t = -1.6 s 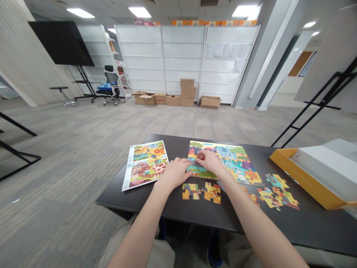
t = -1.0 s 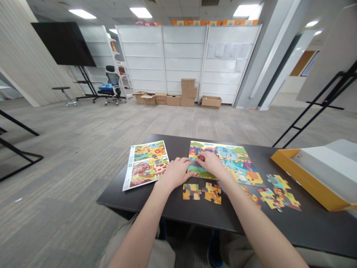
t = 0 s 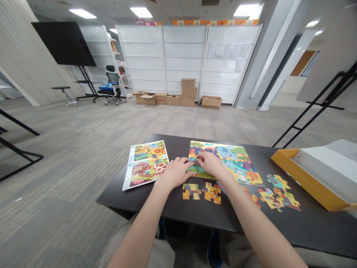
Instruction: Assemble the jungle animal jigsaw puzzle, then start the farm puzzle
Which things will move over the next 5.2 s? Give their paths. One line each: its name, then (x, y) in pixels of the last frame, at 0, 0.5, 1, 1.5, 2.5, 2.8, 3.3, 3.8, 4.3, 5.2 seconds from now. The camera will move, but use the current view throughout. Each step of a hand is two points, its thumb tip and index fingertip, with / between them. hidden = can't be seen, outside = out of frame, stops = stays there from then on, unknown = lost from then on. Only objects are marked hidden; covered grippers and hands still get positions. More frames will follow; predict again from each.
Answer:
yellow and grey puzzle piece with brown stripe: (192, 191) (192, 191) (192, 191) (192, 191) (192, 191) (192, 191) (192, 191) (192, 190) (191, 161) (190, 141)
yellow and blue puzzle piece: (161, 167) (161, 167) (161, 167) (161, 167) (158, 164) (162, 161) (177, 168) stops
left hand: (194, 173)/(194, 164) (194, 172)/(194, 163) (194, 173)/(195, 163) (193, 171)/(192, 164) (161, 161)/(157, 156) (164, 161)/(163, 151) (180, 173)/(181, 166) (192, 199)/(192, 188) (196, 165)/(193, 163) (187, 143)/(185, 139)
right hand: (199, 160)/(197, 161) (197, 162)/(198, 163) (200, 158)/(199, 151) (258, 138)/(293, 131) (201, 164)/(201, 164) (201, 164)/(201, 164) (207, 158)/(204, 158) (208, 159)/(205, 158) (208, 159)/(204, 159) (216, 147)/(213, 147)

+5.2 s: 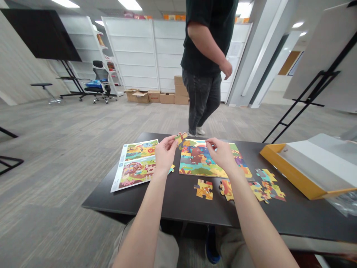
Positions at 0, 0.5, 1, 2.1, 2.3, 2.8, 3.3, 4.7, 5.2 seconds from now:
yellow and grey puzzle piece with brown stripe: (181, 138) (185, 147) (181, 144) (186, 141) (188, 145) (187, 148) stops
left hand: (178, 141)/(176, 137) (185, 147)/(183, 146) (177, 143)/(175, 142) (179, 141)/(181, 138) (183, 143)/(185, 142) (183, 148)/(185, 147) (184, 149)/(187, 146) stops
right hand: (208, 144)/(205, 144) (203, 147)/(201, 148) (203, 147)/(200, 148) (189, 161)/(188, 158) (188, 164)/(187, 161) stops

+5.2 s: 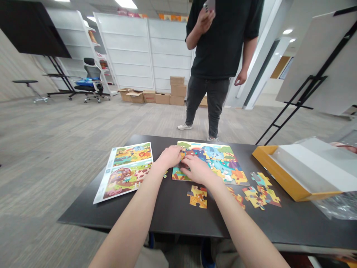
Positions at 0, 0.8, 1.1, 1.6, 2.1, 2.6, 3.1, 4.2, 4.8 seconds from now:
orange and yellow patterned puzzle piece: (198, 197) (198, 197) (198, 197) (198, 197) (198, 197) (198, 197) (198, 197) (197, 202) (197, 176)
left hand: (179, 154)/(183, 150) (181, 154)/(184, 150) (181, 154)/(185, 150) (178, 152)/(184, 149) (177, 153)/(183, 152) (178, 154)/(182, 156) (191, 193)/(193, 186) (192, 211)/(193, 194) (193, 183)/(195, 168)
right hand: (181, 169)/(181, 166) (182, 169)/(182, 166) (182, 169)/(181, 165) (181, 169)/(181, 165) (181, 169)/(181, 166) (182, 169)/(182, 167) (203, 152)/(200, 151) (207, 158)/(205, 160) (200, 175)/(203, 174)

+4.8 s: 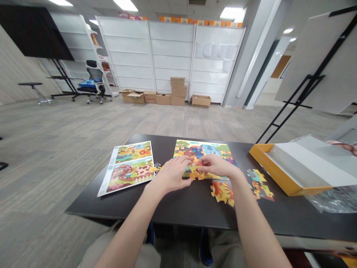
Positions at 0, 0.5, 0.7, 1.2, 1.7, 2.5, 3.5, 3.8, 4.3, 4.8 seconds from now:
orange and yellow patterned puzzle piece: (194, 172) (192, 150) (190, 150) stops
yellow puzzle piece with red-orange stripes: (218, 190) (218, 190) (218, 190) (218, 190) (218, 190) (218, 190) (218, 190) (217, 194) (199, 189) (195, 190)
yellow lion body puzzle piece: (226, 194) (226, 194) (226, 194) (226, 194) (226, 194) (226, 194) (226, 194) (226, 194) (218, 194) (214, 195)
left hand: (190, 178)/(192, 164) (186, 162)/(183, 153) (186, 162)/(183, 153) (186, 162)/(183, 153) (186, 162)/(183, 153) (186, 162)/(184, 154) (218, 204)/(214, 191) (216, 205)/(210, 193) (195, 195)/(197, 185) (194, 200)/(193, 184)
right hand: (196, 171)/(200, 170) (194, 147)/(193, 145) (192, 148)/(191, 146) (187, 152)/(188, 148) (187, 153)/(185, 149) (196, 140)/(194, 137) (237, 153)/(235, 155) (238, 171)/(240, 172) (232, 201)/(233, 189) (234, 200)/(235, 192)

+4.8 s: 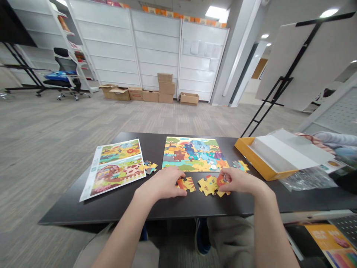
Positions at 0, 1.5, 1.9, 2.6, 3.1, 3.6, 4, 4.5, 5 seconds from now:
lion face puzzle piece: (223, 182) (209, 153) (210, 155) stops
left hand: (186, 194)/(185, 179) (192, 171)/(191, 167) stops
right hand: (222, 190)/(223, 182) (211, 151)/(214, 151) (212, 155)/(212, 150) (213, 159)/(211, 154) (213, 154)/(214, 149) (211, 159)/(210, 153) (211, 160)/(210, 153) (209, 161)/(209, 153) (209, 161)/(207, 155)

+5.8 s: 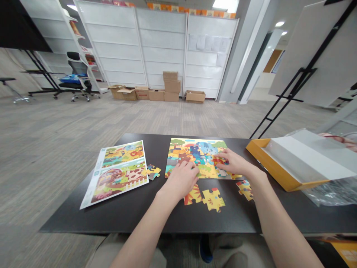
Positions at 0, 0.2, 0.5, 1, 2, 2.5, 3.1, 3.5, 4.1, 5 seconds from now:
multicoloured puzzle piece: (245, 189) (245, 189) (245, 189) (245, 189) (245, 189) (245, 189) (248, 187) (248, 184) (206, 145) (200, 149)
left hand: (198, 178)/(196, 175) (197, 178)/(196, 175) (202, 178)/(201, 173) (206, 178)/(207, 174) (206, 178)/(207, 174) (206, 178)/(207, 173) (201, 175)/(202, 172) (180, 172)/(183, 169) (178, 172)/(178, 171) (184, 174)/(183, 173)
right hand: (217, 164)/(213, 157) (223, 160)/(222, 156) (226, 167)/(228, 165) (220, 164)/(217, 163) (229, 176)/(227, 166) (229, 176)/(227, 166) (241, 189)/(246, 185) (243, 190)/(248, 181) (202, 145)/(203, 146) (198, 151)/(200, 146)

